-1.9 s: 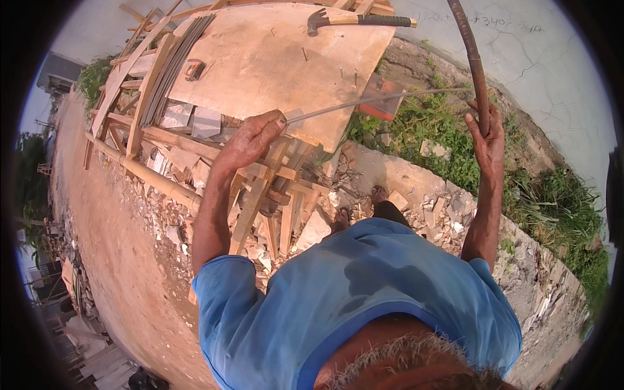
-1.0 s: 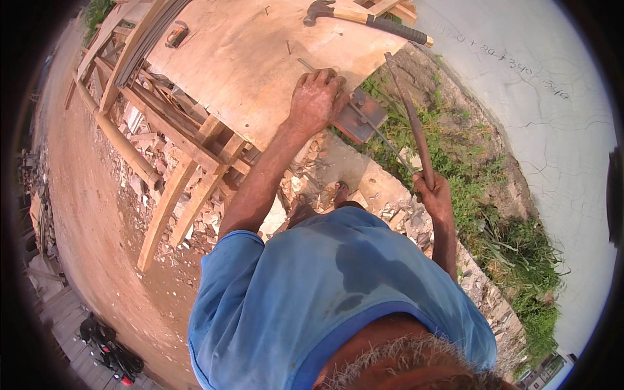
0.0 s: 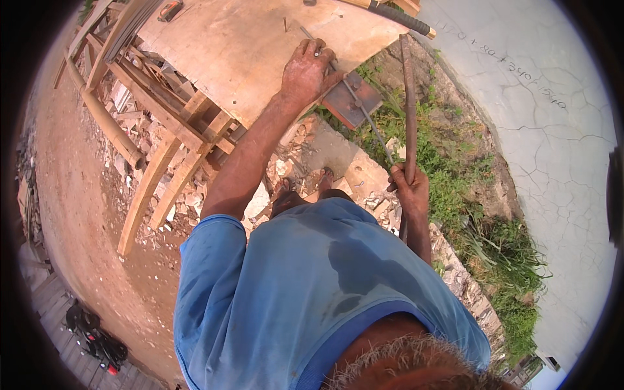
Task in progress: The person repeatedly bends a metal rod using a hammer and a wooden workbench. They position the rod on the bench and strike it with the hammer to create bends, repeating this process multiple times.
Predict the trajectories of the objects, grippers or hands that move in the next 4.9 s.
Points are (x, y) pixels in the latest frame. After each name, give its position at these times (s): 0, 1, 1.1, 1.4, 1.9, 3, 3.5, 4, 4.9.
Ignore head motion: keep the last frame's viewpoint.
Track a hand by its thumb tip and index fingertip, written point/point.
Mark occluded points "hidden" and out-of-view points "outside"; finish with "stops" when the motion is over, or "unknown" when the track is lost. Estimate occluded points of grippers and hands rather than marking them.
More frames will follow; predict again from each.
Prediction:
thin steel rod: (355, 98) (360, 112) (360, 113) (359, 110) (361, 109) (358, 124) (353, 130) (356, 127) (347, 127)
long rusty rebar bending bar: (410, 141) (445, 125) (445, 125) (441, 131) (446, 130) (410, 212) (406, 218) (408, 216) (384, 229)
left hand: (340, 75)/(330, 56) (335, 72)/(326, 55) (335, 73)/(325, 55) (338, 64)/(328, 46) (382, 170)/(382, 169) (321, 184)/(329, 190) (320, 184)/(330, 190) (323, 182)/(328, 191) (299, 165)/(295, 176)
right hand: (394, 168)/(394, 168) (459, 131)/(461, 124) (459, 129)/(460, 122) (454, 136)/(455, 131) (454, 133)/(456, 131) (402, 211)/(412, 223) (397, 212)/(406, 222) (400, 207)/(409, 216) (376, 212)/(383, 224)

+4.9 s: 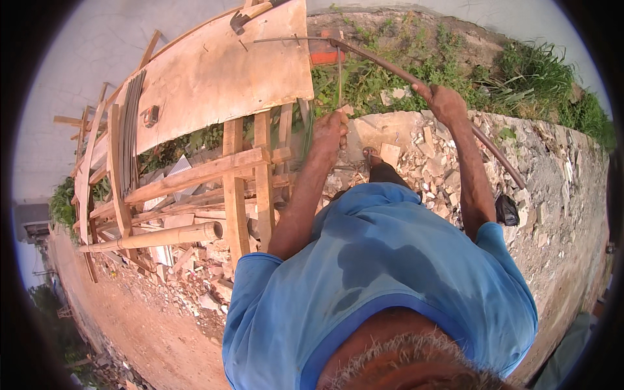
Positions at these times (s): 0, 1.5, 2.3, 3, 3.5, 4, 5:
thin steel rod: (339, 58) (332, 53) (328, 29) (309, 27) (294, 55) (293, 57) (285, 58)
long rusty rebar bending bar: (434, 97) (426, 105) (353, 41) (362, 11) (332, 38) (333, 39) (335, 43)
left hand: (340, 108)/(346, 119) (320, 112)/(324, 121) (349, 117)/(343, 119) (297, 52)/(292, 50) (286, 79)/(281, 74) (289, 63)/(285, 61) (285, 59)/(281, 57)
right hand: (416, 88)/(431, 100) (412, 107)/(422, 108) (333, 58)/(333, 51) (355, 29)/(356, 31) (331, 47)/(330, 52) (335, 49)/(340, 53) (330, 51)/(333, 54)

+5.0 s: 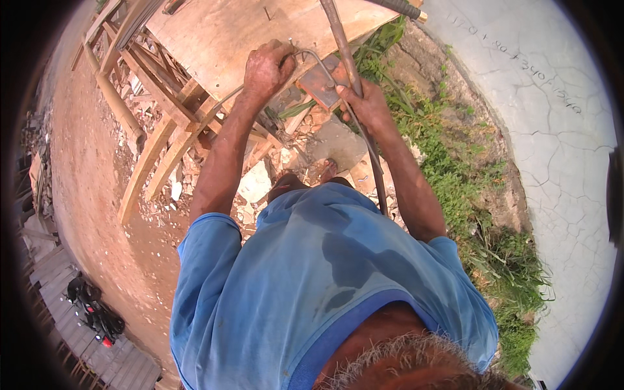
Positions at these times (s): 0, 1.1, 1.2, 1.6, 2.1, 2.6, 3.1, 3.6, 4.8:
thin steel rod: (308, 51) (311, 52) (312, 52) (311, 52) (311, 52) (318, 53) (326, 57) (336, 57) (342, 60)
long rusty rebar bending bar: (355, 86) (438, 117) (438, 118) (441, 116) (442, 121) (430, 173) (411, 200) (404, 204) (381, 232)
left hand: (292, 58)/(294, 51) (294, 57)/(296, 51) (294, 57)/(296, 50) (295, 56)/(295, 51) (293, 56)/(297, 50) (294, 57)/(298, 51) (296, 57)/(304, 50) (306, 56)/(315, 49) (312, 57)/(320, 52)
right hand: (338, 88)/(343, 91) (449, 125)/(451, 116) (446, 122)/(452, 118) (447, 118)/(456, 120) (464, 139)/(477, 141) (450, 200)/(453, 201) (415, 230)/(419, 231) (400, 226)/(409, 230) (364, 251)/(379, 260)

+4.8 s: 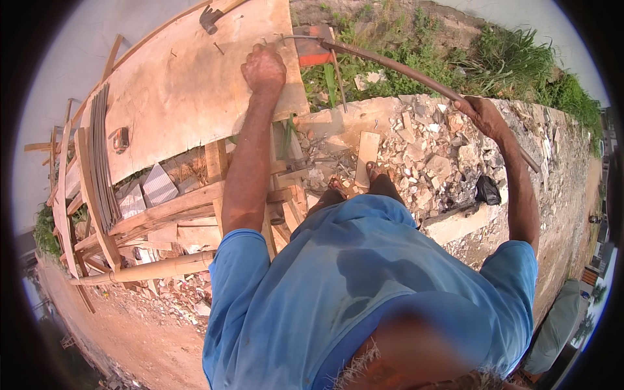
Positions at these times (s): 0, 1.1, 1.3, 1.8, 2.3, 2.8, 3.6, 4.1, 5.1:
thin steel rod: (294, 36) (294, 36) (294, 37) (290, 37) (285, 38) (278, 6) (272, 23) (286, 17) (302, 64)
long rusty rebar bending bar: (445, 90) (436, 126) (431, 134) (420, 89) (327, 45) (346, 11) (314, 41) (325, 39) (386, 28)
left hand: (275, 54)/(274, 49) (275, 54)/(274, 46) (275, 52)/(275, 44) (273, 55)/(271, 52) (275, 64)/(266, 67) (278, 26)/(265, 19) (278, 28)/(275, 20) (293, 17)/(285, 18) (316, 21)/(298, 27)
right hand: (456, 104)/(464, 110) (442, 141)/(454, 143) (433, 146)/(447, 154) (439, 124)/(445, 130) (327, 73)/(327, 76) (335, 21)/(336, 26) (342, 49)/(333, 46) (349, 53)/(354, 54) (416, 39)/(414, 36)

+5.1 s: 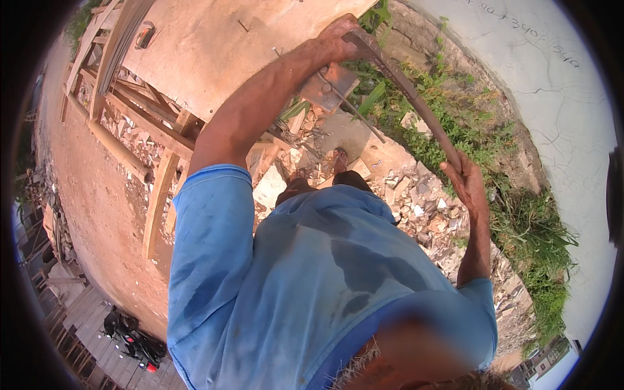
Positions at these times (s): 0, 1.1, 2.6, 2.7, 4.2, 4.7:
thin steel rod: (327, 82) (332, 82) (349, 67) (350, 67) (351, 54) (345, 50)
long rusty rebar bending bar: (431, 122) (439, 96) (388, 204) (387, 204) (342, 220) (400, 195)
left hand: (378, 54)/(361, 44) (383, 59)/(362, 45) (395, 52)/(393, 42) (395, 53)/(393, 42) (396, 46)/(390, 35) (396, 43)/(383, 35)
right hand: (442, 160)/(449, 154) (467, 98)/(468, 93) (384, 217)/(391, 234) (381, 218)/(388, 236) (335, 228)/(345, 241) (381, 224)/(388, 232)

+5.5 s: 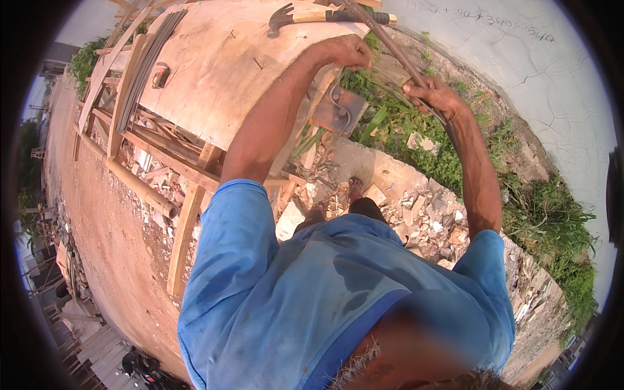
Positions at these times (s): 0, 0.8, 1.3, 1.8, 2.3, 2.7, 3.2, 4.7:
thin steel rod: (336, 80) (331, 51) (337, 85) (331, 98) (333, 101) (335, 106) (335, 107) (350, 94)
long rusty rebar bending bar: (408, 65) (370, 77) (359, 128) (373, 114) (427, 122) (450, 122) (438, 92) (423, 193)
left hand: (368, 63)/(365, 64) (338, 30)/(336, 44) (364, 66)/(358, 58) (382, 78)/(368, 72) (384, 78)/(367, 74) (388, 77)/(372, 74) (388, 78)/(368, 75) (396, 76)/(382, 69)
right hand: (403, 87)/(407, 91) (396, 106)/(395, 95) (379, 139)/(376, 125) (384, 141)/(388, 136) (435, 145)/(441, 141) (459, 129)/(466, 125) (447, 90)/(452, 85) (422, 209)/(426, 211)

